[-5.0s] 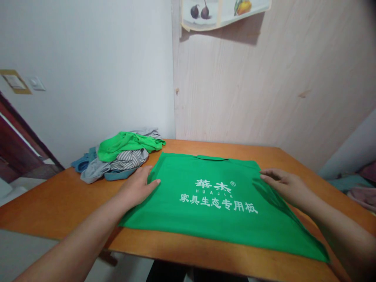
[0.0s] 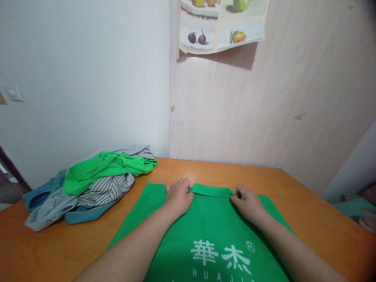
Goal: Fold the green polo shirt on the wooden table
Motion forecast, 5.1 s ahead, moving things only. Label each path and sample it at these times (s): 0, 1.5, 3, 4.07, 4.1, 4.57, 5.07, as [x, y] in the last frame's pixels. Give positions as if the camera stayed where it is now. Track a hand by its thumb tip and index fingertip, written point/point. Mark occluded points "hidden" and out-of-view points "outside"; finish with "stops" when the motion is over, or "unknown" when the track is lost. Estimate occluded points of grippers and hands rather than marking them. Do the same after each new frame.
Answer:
green polo shirt with white lettering: [211, 243] [209, 258] stops
left hand: [191, 193]/[191, 192] [211, 212]/[207, 195] [212, 212]/[207, 194] [206, 213]/[202, 193] [203, 213]/[199, 193] [159, 200]/[151, 186] [182, 258]/[173, 217]
right hand: [233, 198]/[235, 199] [223, 206]/[221, 191] [240, 214]/[244, 202] [214, 207]/[218, 195] stops

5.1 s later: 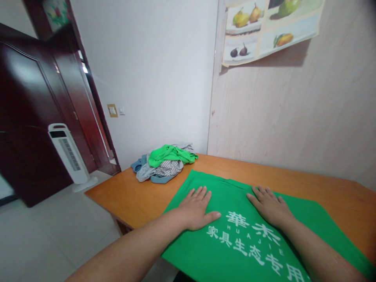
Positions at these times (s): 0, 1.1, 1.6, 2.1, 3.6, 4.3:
right hand: [250, 197]/[253, 189] [259, 211]/[252, 198] [257, 210]/[251, 197] [250, 198]/[254, 190] unknown

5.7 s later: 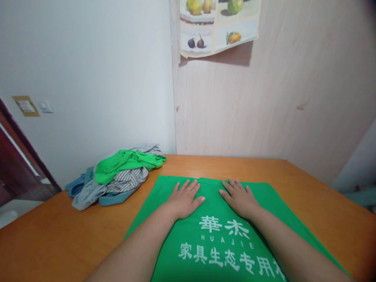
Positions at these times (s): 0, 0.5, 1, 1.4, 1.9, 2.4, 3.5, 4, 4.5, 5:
right hand: [220, 192]/[223, 183] [233, 187]/[239, 181] [254, 183]/[263, 181] [227, 184]/[229, 178] [245, 213]/[249, 198] [256, 216]/[264, 201] [283, 261]/[282, 230] unknown

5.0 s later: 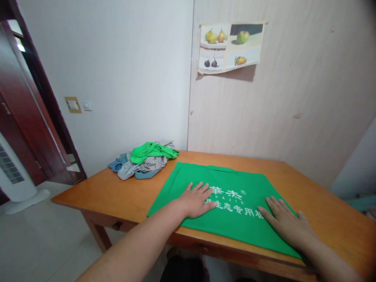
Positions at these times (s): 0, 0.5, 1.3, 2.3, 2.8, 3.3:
left hand: [214, 202]/[212, 188] [204, 207]/[203, 192] [220, 214]/[219, 197] [184, 211]/[181, 194] [182, 189]/[177, 178] [175, 196]/[173, 185]
right hand: [262, 210]/[267, 200] [260, 209]/[266, 199] [229, 213]/[231, 197] unknown

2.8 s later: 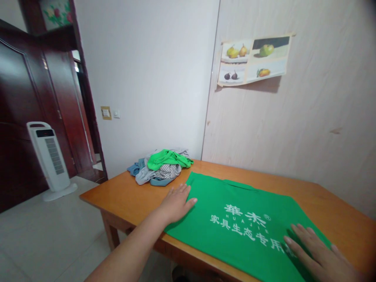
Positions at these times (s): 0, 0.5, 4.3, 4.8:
green polo shirt with white lettering: [242, 222] [242, 222] [245, 208] [245, 209]
left hand: [196, 201]/[192, 188] [189, 208]/[187, 195] [196, 180]/[193, 181] [191, 181]/[190, 177]
right hand: [299, 262]/[285, 241] [315, 270]/[306, 252] unknown

